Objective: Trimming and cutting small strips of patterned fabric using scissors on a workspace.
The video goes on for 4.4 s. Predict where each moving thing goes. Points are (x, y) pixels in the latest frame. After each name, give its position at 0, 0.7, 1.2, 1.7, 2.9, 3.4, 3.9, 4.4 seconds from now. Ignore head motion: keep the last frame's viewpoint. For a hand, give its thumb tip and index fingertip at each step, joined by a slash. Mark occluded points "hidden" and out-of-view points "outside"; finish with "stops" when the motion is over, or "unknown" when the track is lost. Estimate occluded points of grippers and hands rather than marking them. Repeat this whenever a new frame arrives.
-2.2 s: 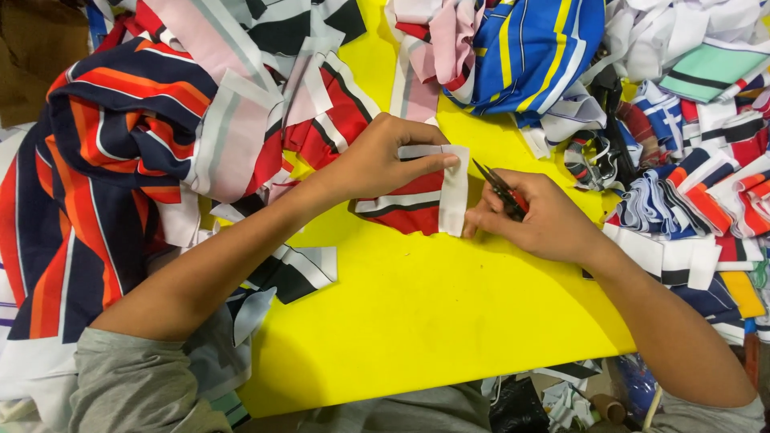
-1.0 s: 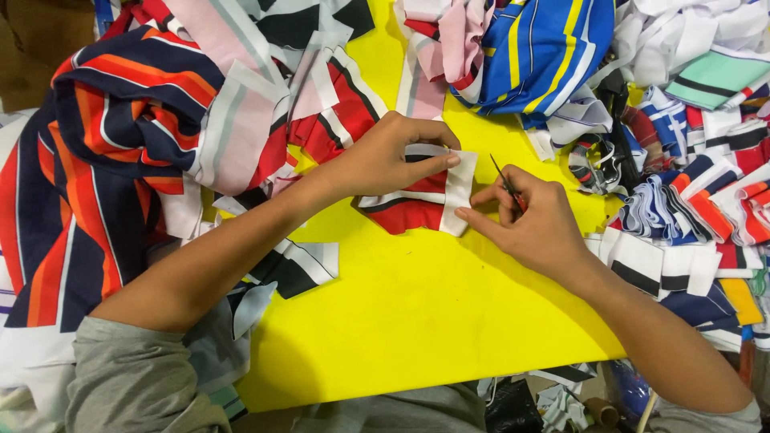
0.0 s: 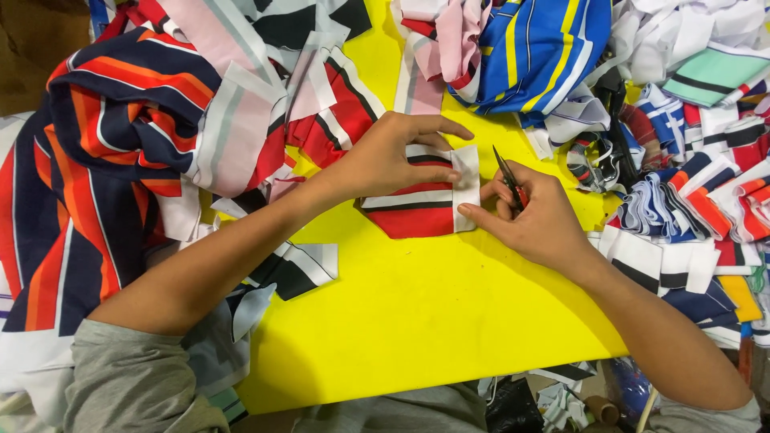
left hand: (457, 176)/(468, 141) (455, 166)/(462, 158) (450, 154)/(463, 150) (452, 165)/(463, 145) (445, 189)/(475, 158) (450, 192)/(472, 174) (444, 182)/(473, 166) (441, 194)/(474, 169)
right hand: (466, 208)/(499, 206) (493, 202)/(485, 188) (470, 196)/(475, 191) (483, 176)/(483, 177) (468, 187)/(476, 171) (468, 190)/(473, 172) (467, 195)/(476, 180) (470, 208)/(480, 190)

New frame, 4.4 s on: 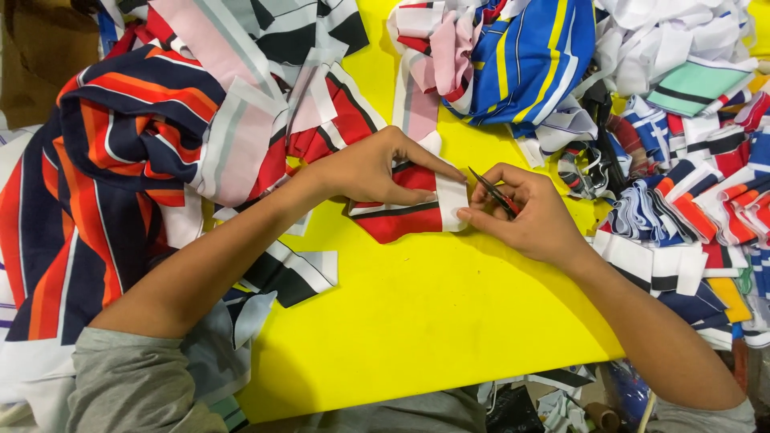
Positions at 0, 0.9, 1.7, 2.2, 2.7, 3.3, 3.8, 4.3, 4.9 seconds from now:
thread snips with red and green handles: (496, 194) (495, 202) (493, 197) (494, 198) (495, 190) (517, 171) (527, 172) (529, 173) (515, 180)
red fabric strip with black and white stripes: (411, 209) (413, 215) (412, 208) (412, 212) (411, 211) (410, 207) (409, 194) (408, 194) (413, 206)
left hand: (437, 201)/(468, 177) (435, 208)/(468, 172) (436, 190)/(466, 181) (426, 199)/(463, 178) (429, 199)/(470, 175) (430, 195)/(470, 167) (429, 178)/(465, 142) (429, 178)/(465, 142) (439, 192)/(472, 157)
right hand: (465, 214)/(475, 197) (463, 223)/(471, 210) (465, 219)/(472, 206) (466, 223)/(473, 209) (462, 211)/(474, 199) (484, 192)/(486, 175) (502, 184)/(502, 167) (502, 183)/(517, 176) (467, 207)/(494, 197)

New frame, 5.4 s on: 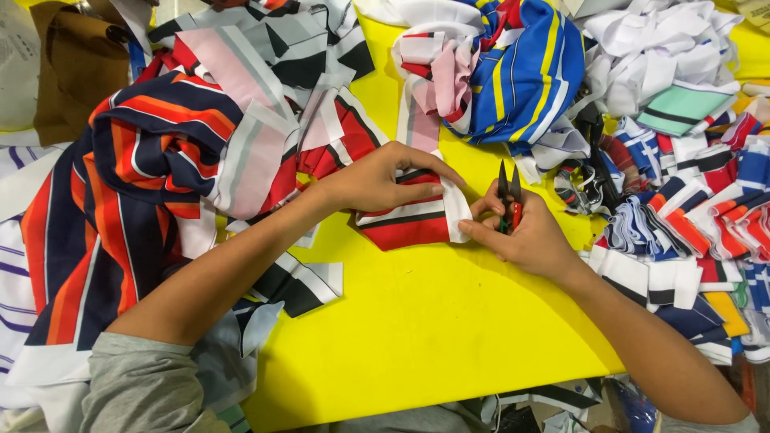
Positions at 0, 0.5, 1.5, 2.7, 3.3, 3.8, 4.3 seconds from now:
thread snips with red and green handles: (509, 197) (506, 200) (499, 214) (512, 205) (497, 207) (500, 207) (509, 198)
left hand: (446, 194)/(468, 180) (441, 211)/(467, 186) (440, 219)/(470, 196) (436, 214)/(472, 190) (431, 221)/(468, 193) (432, 223)/(470, 187) (440, 185)/(467, 174)
right hand: (466, 226)/(492, 217) (467, 223)/(492, 220) (457, 235)/(492, 235) (464, 224)/(498, 226) (496, 209)/(479, 215) (468, 229)/(470, 217) (476, 213)/(483, 208)

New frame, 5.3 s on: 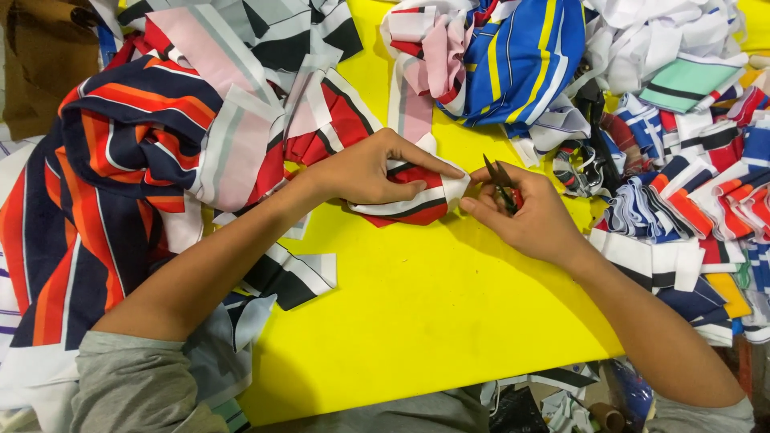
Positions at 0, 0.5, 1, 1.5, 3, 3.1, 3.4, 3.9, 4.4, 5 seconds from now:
thread snips with red and green handles: (502, 185) (500, 189) (502, 189) (516, 192) (496, 196) (499, 193) (499, 190) (498, 196) (488, 214) (480, 216)
red fabric strip with black and white stripes: (413, 200) (414, 206) (423, 210) (429, 209) (417, 209) (417, 208) (417, 206) (414, 206) (412, 204) (410, 215)
left hand: (425, 185)/(461, 169) (441, 197)/(467, 168) (453, 206)/(471, 188) (461, 206)/(482, 191) (440, 195)/(453, 201) (439, 190)/(453, 196) (434, 187)/(452, 199) (431, 206)/(463, 192) (429, 215)/(458, 201) (440, 200)/(461, 193)
right hand: (468, 207)/(469, 191) (463, 209)/(471, 202) (460, 206)/(463, 197) (472, 205)/(472, 201) (459, 214)/(465, 212) (461, 210)/(467, 209) (464, 210)/(470, 208) (469, 209)/(468, 206) (496, 223)/(472, 205) (486, 227)/(464, 208)

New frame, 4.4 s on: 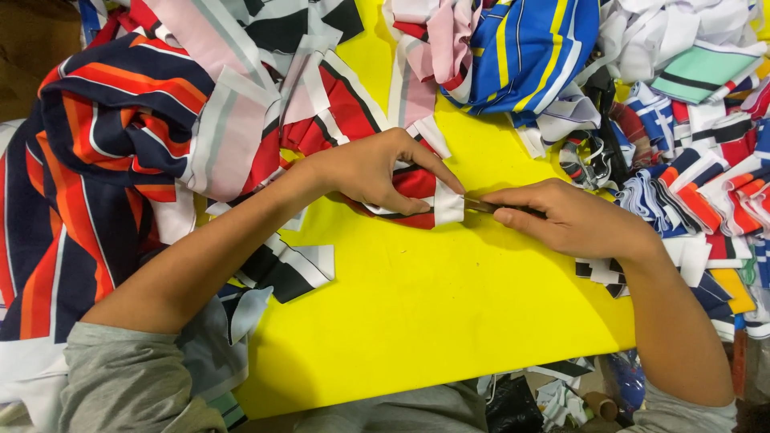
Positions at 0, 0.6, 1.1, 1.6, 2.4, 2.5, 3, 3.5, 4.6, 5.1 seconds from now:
thread snips with red and green handles: (491, 207) (483, 210) (482, 216) (499, 201) (488, 211) (480, 220) (496, 191) (512, 175) (531, 148) (458, 161)
red fabric strip with black and white stripes: (414, 196) (411, 208) (413, 208) (414, 201) (419, 208) (415, 204) (413, 202) (414, 199) (440, 247) (417, 56)
left hand: (431, 208)/(462, 194) (443, 193)/(464, 185) (457, 193)/(459, 175) (457, 174)/(470, 161) (457, 164)/(464, 156) (458, 169)/(467, 161) (455, 169)/(463, 158) (458, 157)/(470, 150) (486, 229)/(445, 228) outside
right hand: (499, 217)/(474, 197) (489, 221)/(466, 201) (494, 224)/(470, 205) (472, 213)/(463, 200) (474, 229)/(481, 249) (479, 226)/(482, 251) (491, 204)/(482, 184) (481, 201)/(482, 181) (498, 160)/(491, 159) (445, 189)/(416, 177)

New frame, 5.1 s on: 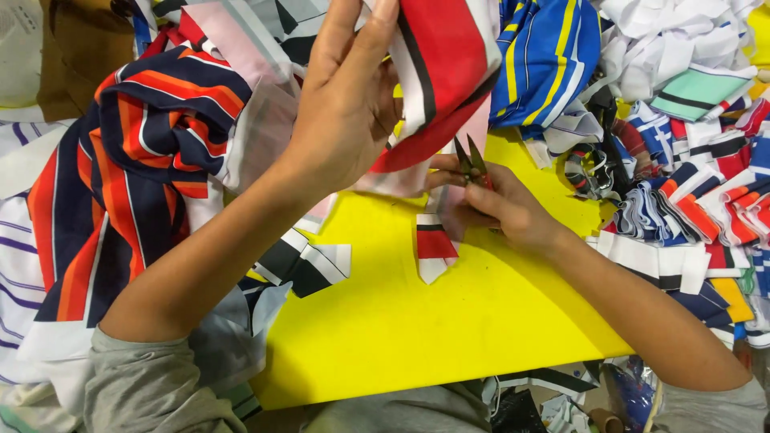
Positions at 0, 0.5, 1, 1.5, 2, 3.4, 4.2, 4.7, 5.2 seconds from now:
thread snips with red and green handles: (474, 167) (535, 122) (465, 186) (509, 153) (502, 165) (505, 165) (503, 159) (499, 184) (507, 213)
red fabric strip with black and white stripes: (443, 72) (426, 105) (450, 217) (465, 197) (456, 199) (428, 180) (418, 187) (421, 211) (417, 218)
left hand: (387, 11)/outside outside (371, 51)/outside (433, 111)/(423, 89) (408, 114)/(427, 93) (423, 200)/(404, 150) (465, 158)/(472, 120) (462, 196)/(476, 196) (451, 219)/(469, 209)
right hand: (463, 191)/(434, 182) (496, 136)/(494, 134) (460, 193)/(457, 179) (491, 154)/(508, 136) (471, 172)/(480, 174) (478, 185)/(491, 174) (478, 165)/(479, 168) (482, 207)/(480, 207) (515, 224)/(484, 227)

